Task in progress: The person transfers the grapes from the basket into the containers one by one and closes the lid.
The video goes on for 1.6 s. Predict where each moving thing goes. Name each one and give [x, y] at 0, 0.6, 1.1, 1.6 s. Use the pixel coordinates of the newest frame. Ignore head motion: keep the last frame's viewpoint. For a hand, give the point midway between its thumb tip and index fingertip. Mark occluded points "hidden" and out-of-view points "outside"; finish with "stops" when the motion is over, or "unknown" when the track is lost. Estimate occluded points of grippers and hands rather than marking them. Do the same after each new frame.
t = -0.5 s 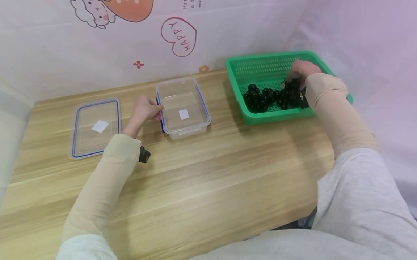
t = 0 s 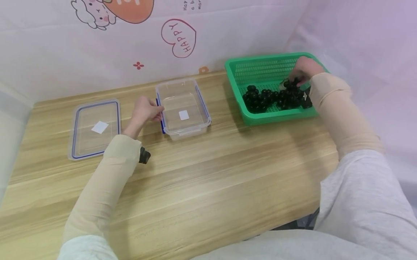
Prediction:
bunch of dark grapes: [291, 95] [288, 89] [287, 82] [288, 75]
right hand: [297, 77] [296, 66] [300, 58] [300, 49]

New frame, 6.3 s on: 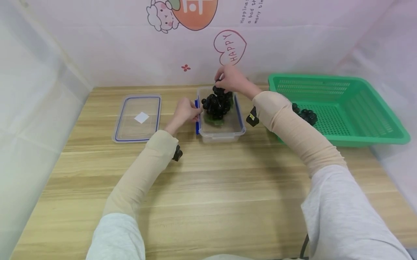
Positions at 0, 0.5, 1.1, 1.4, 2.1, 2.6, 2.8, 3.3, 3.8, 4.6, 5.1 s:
bunch of dark grapes: [305, 116] [305, 116] [305, 116] [305, 116] [305, 116] [305, 116] [305, 115] [307, 114] [310, 109] [312, 93] [299, 84]
right hand: [219, 82] [218, 92] [230, 82] [260, 72] [292, 94] [292, 103] [292, 102] [295, 98] [301, 90] [307, 71] [294, 57]

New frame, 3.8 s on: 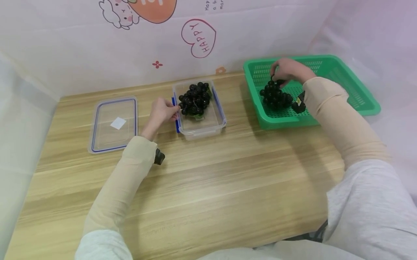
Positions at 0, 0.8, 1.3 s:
bunch of dark grapes: [276, 96] [272, 79] [253, 70]
right hand: [276, 76] [279, 56] [263, 42]

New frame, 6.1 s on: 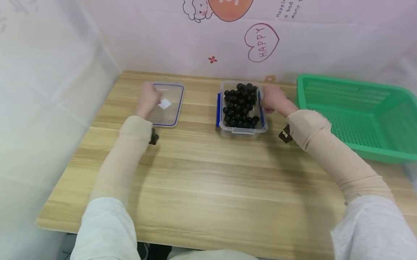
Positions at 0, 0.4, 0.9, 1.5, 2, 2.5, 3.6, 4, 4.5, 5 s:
clear plastic lid with blue seal: [163, 105] [163, 105] [164, 104] [188, 93] [207, 90] [227, 91] [249, 55] [249, 71] [247, 96] [246, 102]
left hand: [163, 97] [143, 105] [146, 104] [168, 92] [187, 89] [207, 88] [224, 62] [228, 73] [232, 93] [231, 101]
right hand: [269, 104] [270, 105] [272, 104] [273, 105] [274, 105] [263, 85] [280, 70] [280, 80] [273, 100] [269, 107]

